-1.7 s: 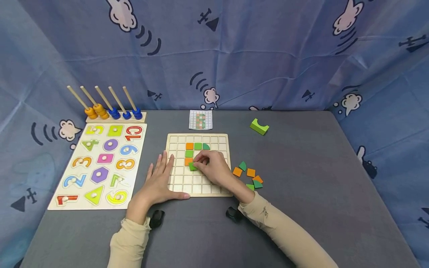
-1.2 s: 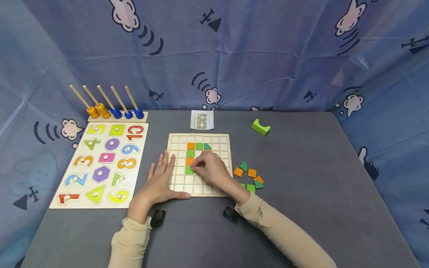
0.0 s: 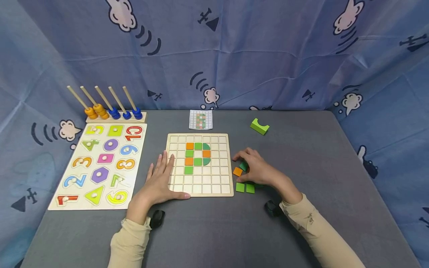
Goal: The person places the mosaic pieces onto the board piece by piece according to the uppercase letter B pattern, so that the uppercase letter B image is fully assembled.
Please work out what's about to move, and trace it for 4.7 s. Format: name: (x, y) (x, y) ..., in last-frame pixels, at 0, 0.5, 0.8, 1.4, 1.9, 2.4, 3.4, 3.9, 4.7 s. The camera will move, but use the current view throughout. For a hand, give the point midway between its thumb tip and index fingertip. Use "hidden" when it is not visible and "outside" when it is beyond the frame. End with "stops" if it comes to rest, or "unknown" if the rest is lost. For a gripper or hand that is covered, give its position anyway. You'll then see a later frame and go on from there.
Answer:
orange square tile: (238, 172) (235, 167) (228, 163) (210, 165) (198, 169) stops
right hand: (242, 170) (241, 169) (233, 165) (216, 164) (206, 168) (205, 168) (207, 170) (231, 169) (244, 167)

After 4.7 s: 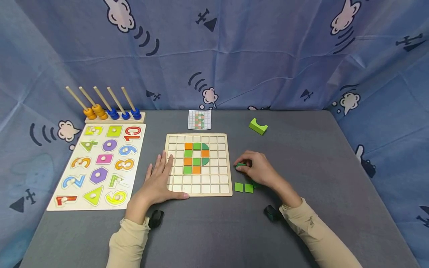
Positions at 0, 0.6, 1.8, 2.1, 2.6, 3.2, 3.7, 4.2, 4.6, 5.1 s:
teal quarter-circle tile: (241, 165) (220, 164) (205, 170) stops
orange square tile: (250, 172) (250, 172) (250, 172) (250, 172) (250, 172) (248, 176) (234, 171) (202, 179) (189, 180) (187, 179)
right hand: (242, 166) (227, 163) (216, 171) (225, 170) (242, 175) (249, 182) (237, 173) (207, 181) (196, 180) (195, 179)

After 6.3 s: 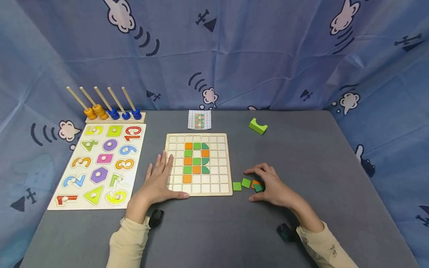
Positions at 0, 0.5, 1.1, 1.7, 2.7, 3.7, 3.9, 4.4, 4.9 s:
light green square tile: (246, 182) (246, 182) (242, 179) (212, 178) (205, 179) stops
right hand: (252, 186) (259, 187) (249, 180) (219, 180) (213, 181) (245, 189) (246, 189) (246, 187) (244, 186)

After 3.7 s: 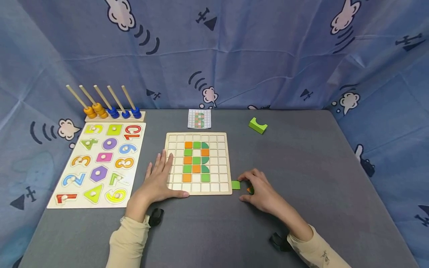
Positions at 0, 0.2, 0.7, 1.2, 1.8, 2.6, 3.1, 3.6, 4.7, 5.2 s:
light green square tile: (235, 185) (235, 185) (235, 185) (236, 184) (217, 182) (186, 187) stops
orange square tile: (249, 189) (249, 189) (249, 189) (249, 189) (249, 189) (249, 189) (249, 189) hidden (241, 190) (240, 188)
right hand: (245, 189) (246, 189) (246, 186) (244, 185) (226, 181) (195, 185) (201, 185) (231, 188) (247, 191) (243, 188)

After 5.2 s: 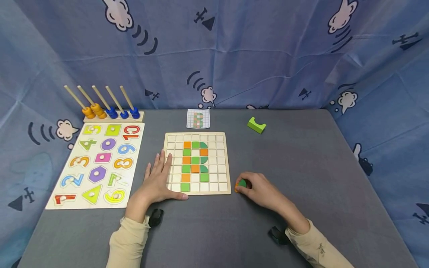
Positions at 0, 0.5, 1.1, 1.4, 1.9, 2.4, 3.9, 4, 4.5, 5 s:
orange square tile: (238, 188) (242, 182) (233, 179) (225, 178) (200, 183) (194, 187) stops
teal quarter-circle tile: (243, 183) hidden hidden hidden (250, 192) (250, 192) (237, 186) (233, 183) (211, 181) (207, 185)
right hand: (242, 187) (244, 184) (237, 177) (231, 176) (207, 183) (204, 185) (239, 188) (235, 186) (216, 180) (214, 184)

